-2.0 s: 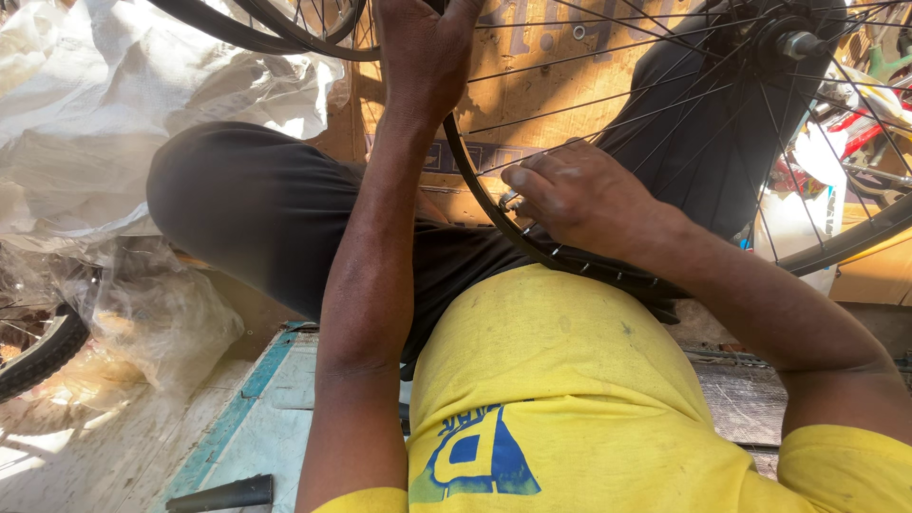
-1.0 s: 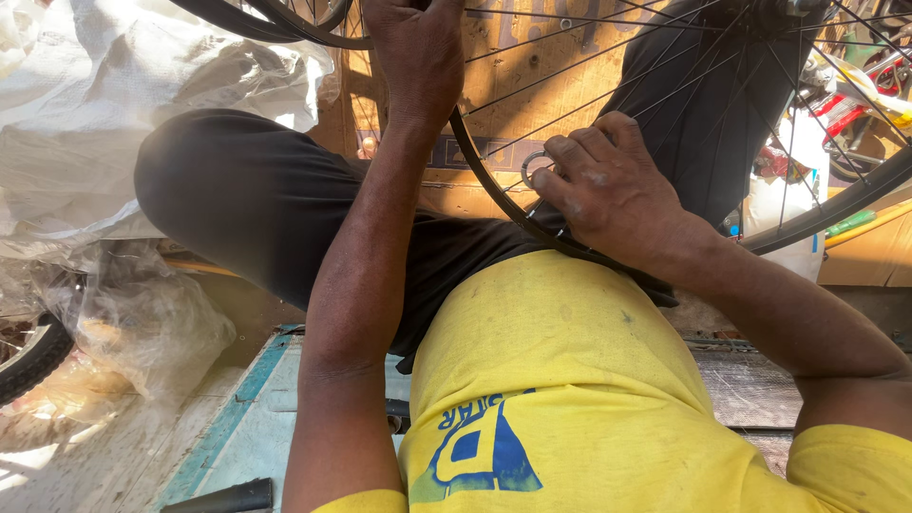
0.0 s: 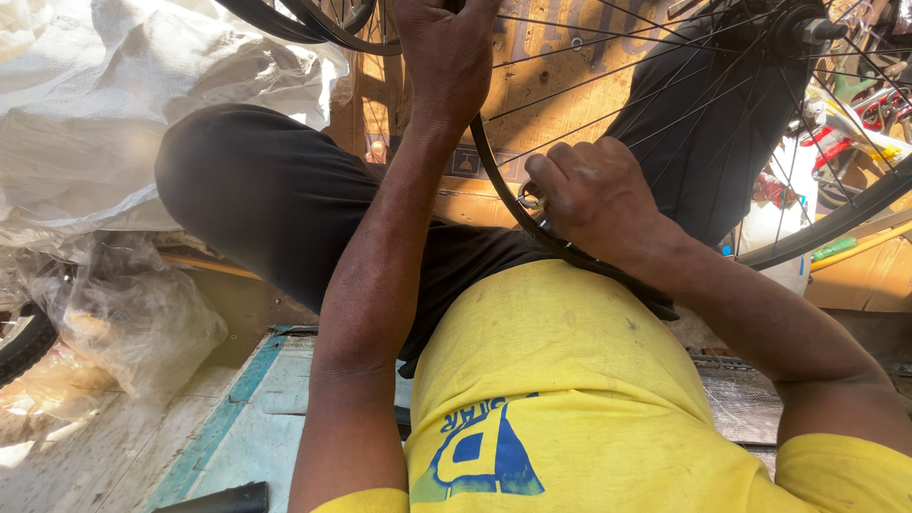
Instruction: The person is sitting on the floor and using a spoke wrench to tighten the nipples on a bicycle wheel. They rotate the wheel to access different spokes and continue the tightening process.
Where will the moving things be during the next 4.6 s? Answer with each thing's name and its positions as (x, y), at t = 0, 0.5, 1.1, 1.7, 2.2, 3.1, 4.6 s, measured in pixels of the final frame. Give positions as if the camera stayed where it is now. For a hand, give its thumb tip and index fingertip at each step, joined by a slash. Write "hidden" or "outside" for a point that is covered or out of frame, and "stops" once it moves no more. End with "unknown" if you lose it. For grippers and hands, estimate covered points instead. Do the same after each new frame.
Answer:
round metal spoke wrench: (532, 197) (533, 196) (532, 197) (525, 196) (528, 196) (551, 192) (531, 191)
left hand: outside/(477, 33) outside/(484, 26) outside/(483, 26) outside/(486, 19) outside/(484, 5) outside/(499, 10) outside/(483, 17)
right hand: (534, 186)/(536, 168) (542, 205)/(534, 179) (540, 189)/(531, 165) (543, 224)/(524, 186) (541, 214)/(526, 176) (536, 212)/(559, 192) (552, 216)/(541, 206)

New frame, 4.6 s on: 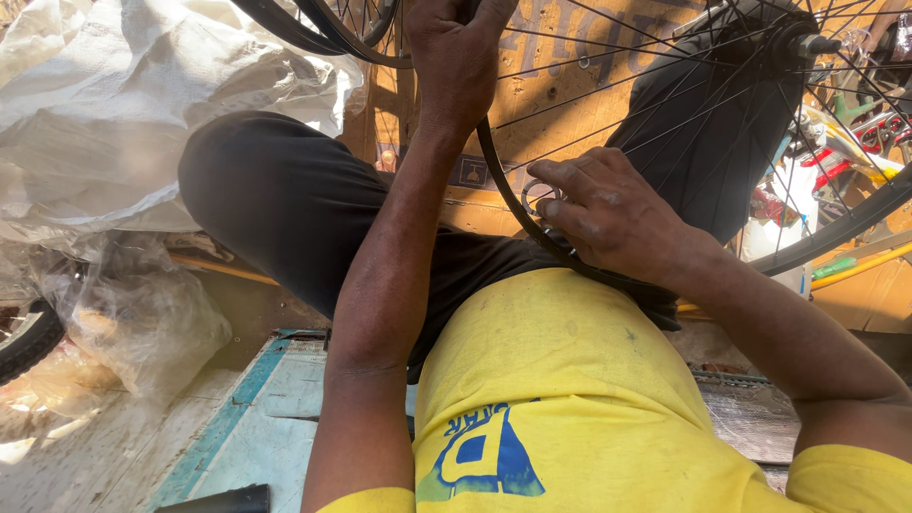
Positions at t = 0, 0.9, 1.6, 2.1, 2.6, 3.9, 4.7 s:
right hand: (558, 223)/(549, 213) (552, 214)/(546, 199) (527, 199)/(534, 177) (536, 204)/(531, 181) (537, 208)/(528, 178) (535, 196)/(519, 186) (538, 193)/(542, 180)

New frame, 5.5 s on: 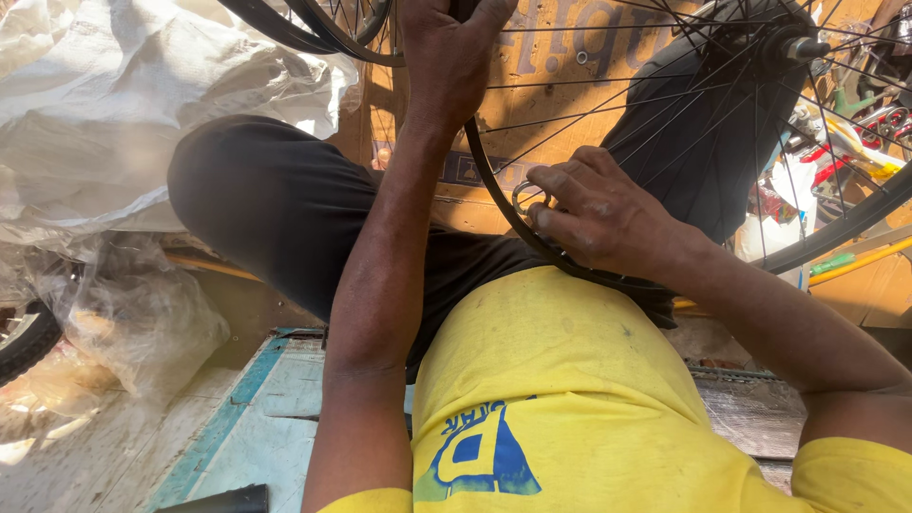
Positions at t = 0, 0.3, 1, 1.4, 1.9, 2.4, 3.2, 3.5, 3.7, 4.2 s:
black spoked bicycle wheel: (778, 50) (786, 52) (778, 49) (776, 53) (768, 56) (763, 64) (782, 64) (789, 56) (784, 52) (775, 55)
round metal spoke wrench: (529, 198) (533, 200) (531, 197) (507, 165) (514, 195) (508, 199) (525, 194) (519, 198) (523, 192) (516, 194)
left hand: outside/(491, 30) outside/(491, 23) outside/(494, 25) outside/(486, 22) outside/(480, 13) outside/(483, 18) outside/(490, 19) outside/(493, 14) outside/(489, 24) outside/(492, 21)
right hand: (547, 228)/(541, 216) (551, 218)/(532, 178) (536, 218)/(538, 208) (522, 169)/(513, 155) (529, 194)/(517, 172) (529, 196)/(527, 184) (532, 223)/(534, 203) (531, 202)/(529, 180) (534, 214)/(516, 172) (520, 200)/(513, 180)

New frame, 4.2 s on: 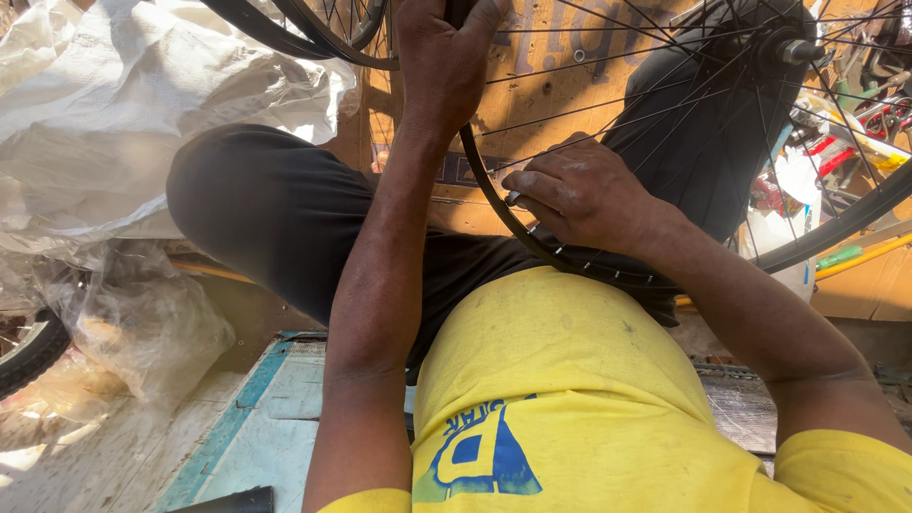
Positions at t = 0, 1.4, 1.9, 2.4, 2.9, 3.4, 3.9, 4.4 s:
round metal spoke wrench: (514, 197) (519, 208) (529, 206) stops
right hand: (519, 203)/(512, 183) (544, 212)/(519, 197) (541, 234)/(530, 192) (536, 234)/(530, 206) (536, 235)/(538, 214) (534, 229)/(533, 204) (537, 237)/(530, 198) (543, 228)/(527, 190)

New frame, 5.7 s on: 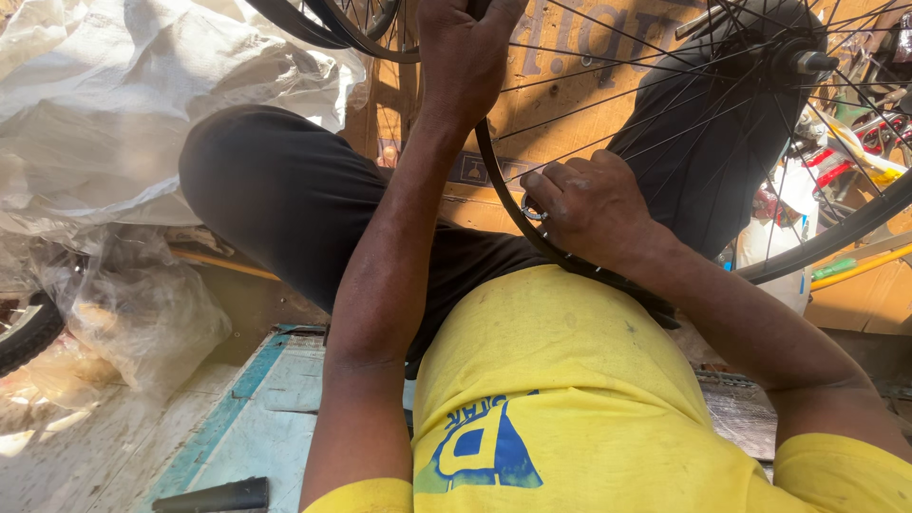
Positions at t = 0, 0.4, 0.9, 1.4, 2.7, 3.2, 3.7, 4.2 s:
black spoked bicycle wheel: (784, 63) (810, 79) (823, 70) (822, 79) (823, 71) (808, 80) (813, 75) (805, 77)
round metal spoke wrench: (533, 207) (547, 205) (592, 183) (569, 188) (568, 196) (555, 199) (551, 197) (569, 185)
left hand: outside/(501, 32) outside/(524, 29) outside/(550, 21) outside/(539, 25) outside/(538, 21) outside/(539, 17) outside/(540, 13) outside/(523, 24)
right hand: (543, 213)/(534, 184) (548, 204)/(549, 192) (605, 185)/(605, 173) (567, 199)/(582, 187) (571, 203)/(570, 180) (562, 186)/(563, 176) (559, 179)/(559, 181) (582, 189)/(579, 179)

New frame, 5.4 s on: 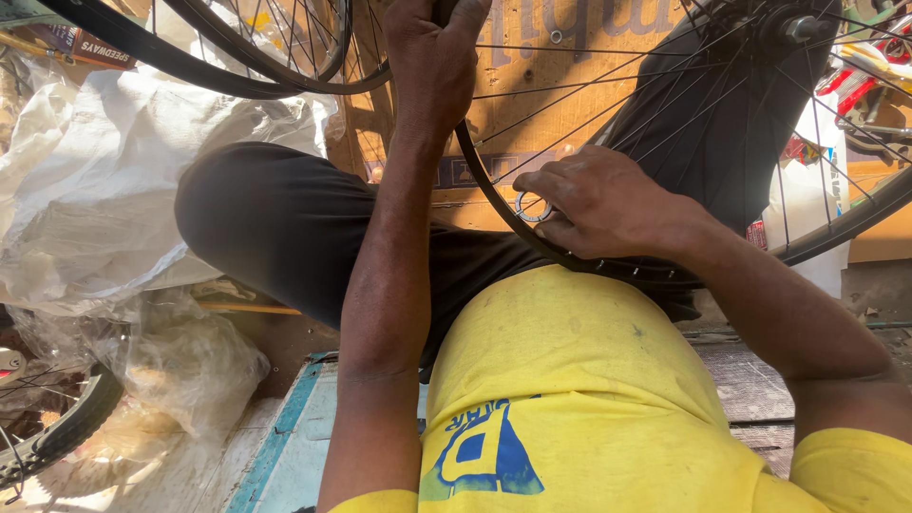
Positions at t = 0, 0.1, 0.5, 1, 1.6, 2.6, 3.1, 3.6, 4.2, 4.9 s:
black spoked bicycle wheel: (777, 30) (773, 31) (779, 32) (777, 34) (773, 35) (764, 29) (769, 40) (777, 43) (783, 45) (788, 58)
round metal spoke wrench: (533, 205) (528, 202) (524, 203) (525, 207) (525, 207) (512, 190) (521, 196) (524, 203) (519, 197) (533, 203)
left hand: outside/(469, 28) outside/(473, 27) outside/(471, 18) outside/(469, 25) outside/(467, 19) outside/(471, 11) outside/(479, 23) outside/(477, 35) outside/(480, 28) outside/(488, 35)
right hand: (548, 225)/(527, 186) (537, 227)/(531, 205) (536, 212)/(541, 199) (542, 212)/(535, 193) (541, 211)/(527, 188) (527, 213)/(520, 202) (548, 224)/(551, 220) (526, 187)/(524, 170) (537, 200)/(533, 183) (552, 220)/(535, 182)

